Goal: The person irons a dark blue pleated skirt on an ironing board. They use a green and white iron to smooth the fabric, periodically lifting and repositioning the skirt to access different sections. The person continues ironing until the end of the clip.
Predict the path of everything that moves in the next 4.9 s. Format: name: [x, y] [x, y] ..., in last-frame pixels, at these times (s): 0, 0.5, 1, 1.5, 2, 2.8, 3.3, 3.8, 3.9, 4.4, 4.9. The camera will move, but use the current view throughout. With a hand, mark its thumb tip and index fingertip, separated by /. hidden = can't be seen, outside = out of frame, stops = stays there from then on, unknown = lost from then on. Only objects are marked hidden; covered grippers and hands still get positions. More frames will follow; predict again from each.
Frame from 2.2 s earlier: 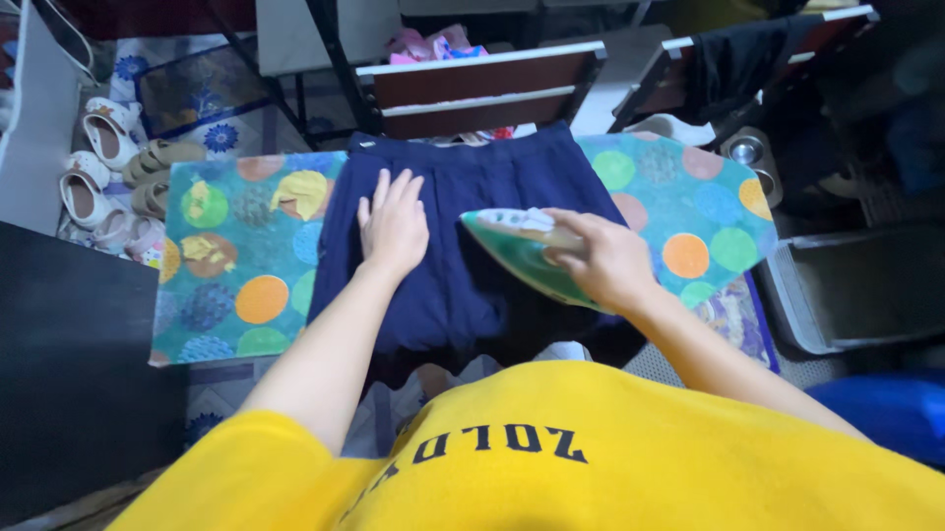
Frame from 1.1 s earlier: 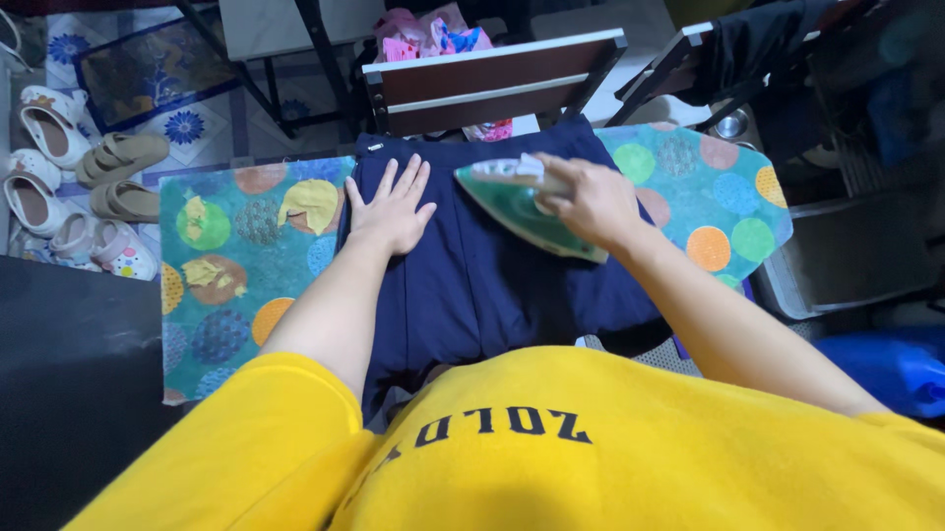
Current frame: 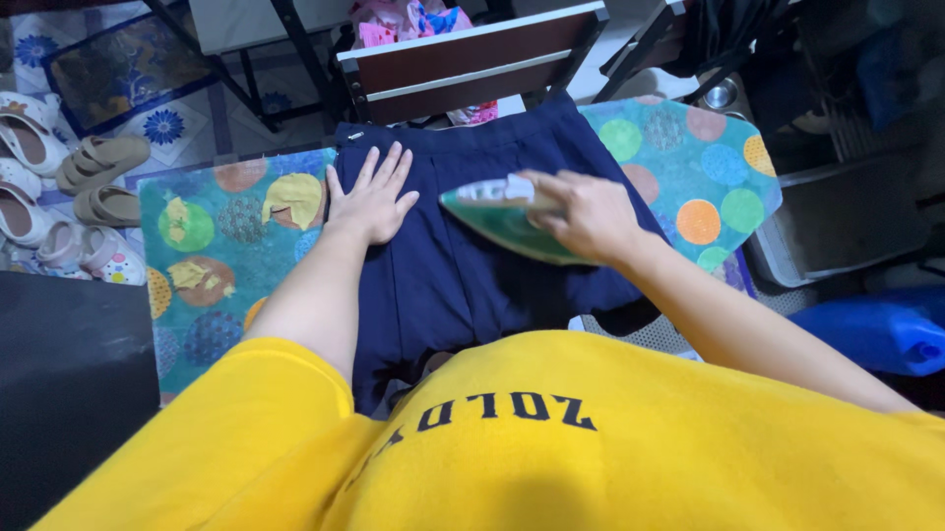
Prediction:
green and white iron: [520, 218] [518, 235] [521, 223] [531, 272] [533, 286] [585, 272] [572, 214] [579, 219] [578, 213] [587, 228] [602, 266]
left hand: [413, 196]/[407, 153] [403, 188]/[405, 149] [425, 183]/[443, 156] [420, 186]/[442, 157] [419, 187]/[441, 156] [481, 209]/[454, 150] [517, 258]/[502, 161] stops
right hand: [533, 220]/[521, 174] [530, 240]/[518, 194] [520, 223]/[519, 179] [519, 280]/[543, 249] [524, 298]/[545, 267] [589, 270]/[613, 251] [567, 188]/[597, 177] [577, 199]/[606, 192] [575, 194]/[604, 187] [587, 212]/[616, 204] [605, 265]/[633, 252]

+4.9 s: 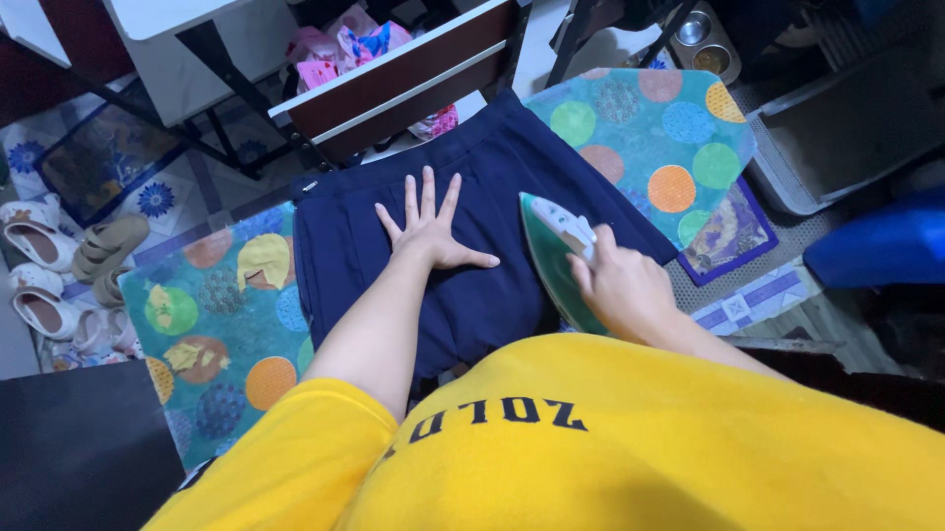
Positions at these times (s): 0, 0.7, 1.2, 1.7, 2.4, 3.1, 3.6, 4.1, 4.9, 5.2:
green and white iron: [569, 261] [574, 282] [560, 261] [553, 247] [565, 272] [561, 265] [538, 229] [528, 215] [633, 281] [616, 236]
left hand: [494, 269]/[452, 174] [493, 268]/[450, 173] [493, 268]/[452, 175] [495, 269]/[452, 175] [495, 270]/[455, 174] [493, 267]/[453, 173] [494, 267]/[453, 173] [492, 267]/[451, 173] [491, 262]/[454, 175] [561, 291]/[527, 232]
right hand: [571, 260]/[598, 239] [587, 296]/[608, 268] [565, 263]/[589, 240] [556, 242]/[582, 222] [573, 277]/[595, 253] [562, 267]/[586, 239] [537, 220]/[561, 198] [525, 200]/[551, 180] [647, 289]/[678, 278] [618, 227]/[642, 194]

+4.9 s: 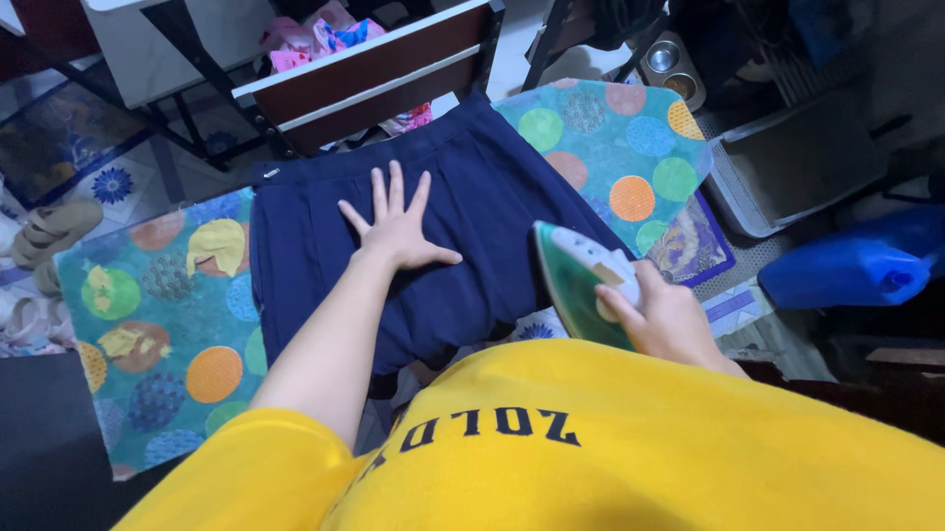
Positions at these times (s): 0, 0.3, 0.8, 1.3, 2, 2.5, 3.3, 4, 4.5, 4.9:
green and white iron: [589, 285] [575, 240] [553, 192] [547, 175] [572, 185] [595, 228] [589, 218] [614, 239] [501, 247] [449, 194]
left hand: [455, 262]/[422, 175] [522, 293]/[492, 234] [524, 322]/[512, 243] [519, 333]/[514, 247] [514, 331]/[514, 250] [510, 327]/[514, 248] [508, 325]/[513, 248] [509, 324]/[512, 244] [489, 348]/[468, 292] [488, 364]/[469, 301]
right hand: [602, 292]/[631, 283] [577, 232]/[601, 202] [548, 173]/[570, 149] [536, 154]/[561, 132] [577, 185]/[593, 194] [600, 232]/[616, 239] [598, 225]/[615, 234] [621, 243]/[644, 255] [514, 244]/[526, 244] [447, 193]/[462, 194]

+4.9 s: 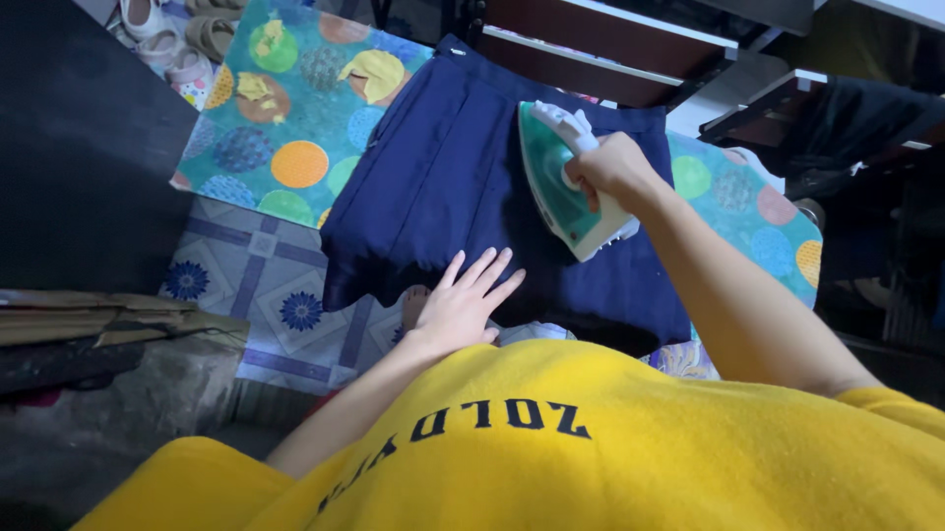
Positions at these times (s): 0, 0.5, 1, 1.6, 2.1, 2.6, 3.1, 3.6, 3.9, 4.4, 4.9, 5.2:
green and white iron: [571, 177] [565, 214] [569, 217] [558, 197] [549, 255] [543, 275] [541, 278] [537, 282] [537, 281] [531, 250] [558, 180] [562, 182]
left hand: [493, 337]/[519, 274] [501, 340]/[518, 275] [513, 334]/[518, 276] [430, 261]/[418, 218] [413, 300]/[400, 211] stops
right hand: [571, 174]/[581, 185] [572, 216]/[578, 221] [577, 219]/[584, 226] [567, 201]/[579, 208] [564, 263]/[565, 254] [557, 286]/[557, 271] [558, 294]/[555, 281] [557, 296]/[550, 282] [556, 297]/[552, 283] [537, 257]/[541, 253] [554, 181]/[562, 187] [562, 183]/[568, 186]

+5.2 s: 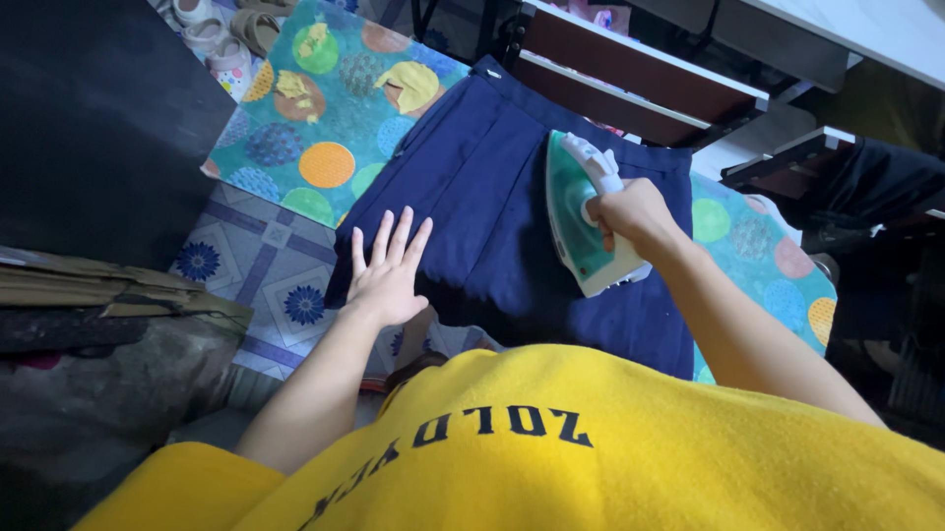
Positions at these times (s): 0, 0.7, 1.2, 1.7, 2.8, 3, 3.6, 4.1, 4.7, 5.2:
green and white iron: [592, 211] [580, 220] [566, 200] [560, 183] [555, 189] [550, 201] [539, 229] [530, 238] [521, 246] [512, 263]
left hand: [423, 304]/[425, 219] [421, 304]/[423, 218] [401, 300]/[425, 231] [421, 242]/[409, 190] [434, 254]/[404, 183] [434, 254]/[404, 182] [434, 254]/[405, 180] [432, 254]/[405, 183] [431, 254]/[403, 182] [386, 220]/[371, 177]
right hand: [592, 212]/[597, 216] [587, 224]/[592, 227] [569, 203]/[577, 212] [560, 183]/[570, 192] [559, 191]/[569, 200] [557, 205]/[560, 205] [547, 230]/[548, 226] [538, 243]/[538, 235] [528, 254]/[529, 244] [520, 270]/[523, 258]

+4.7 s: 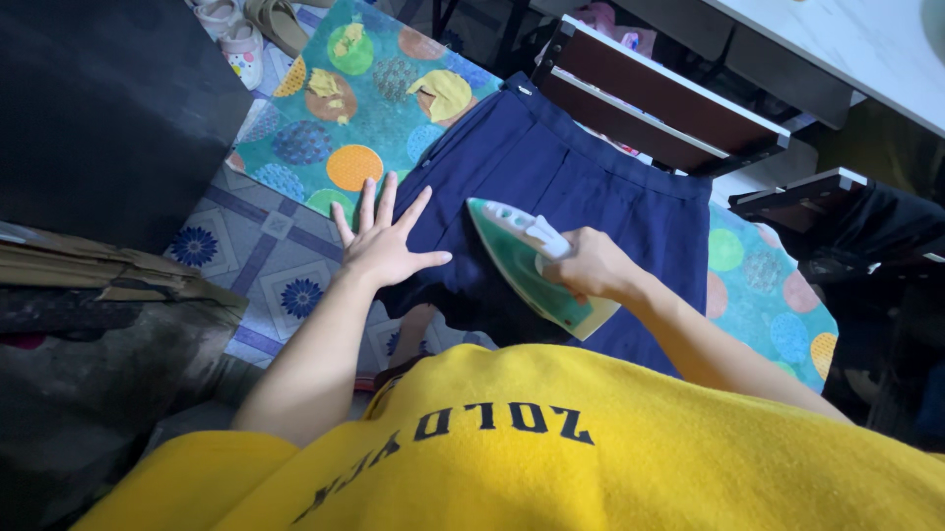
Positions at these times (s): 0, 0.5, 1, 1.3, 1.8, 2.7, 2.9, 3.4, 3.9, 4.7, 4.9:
green and white iron: [540, 264] [530, 280] [519, 286] [512, 290] [506, 290] [500, 292] [508, 296] [539, 245] [551, 239] [597, 205] [582, 188]
left hand: [448, 262]/[426, 188] [404, 224]/[393, 179] stops
right hand: [548, 272]/[547, 262] [538, 288]/[541, 275] [532, 297]/[531, 275] [527, 301]/[520, 278] [525, 307]/[517, 286] [517, 307]/[513, 286] [520, 307]/[521, 290] [543, 248]/[545, 251] [555, 244]/[560, 248] [605, 209]/[612, 214] [591, 191]/[600, 197]

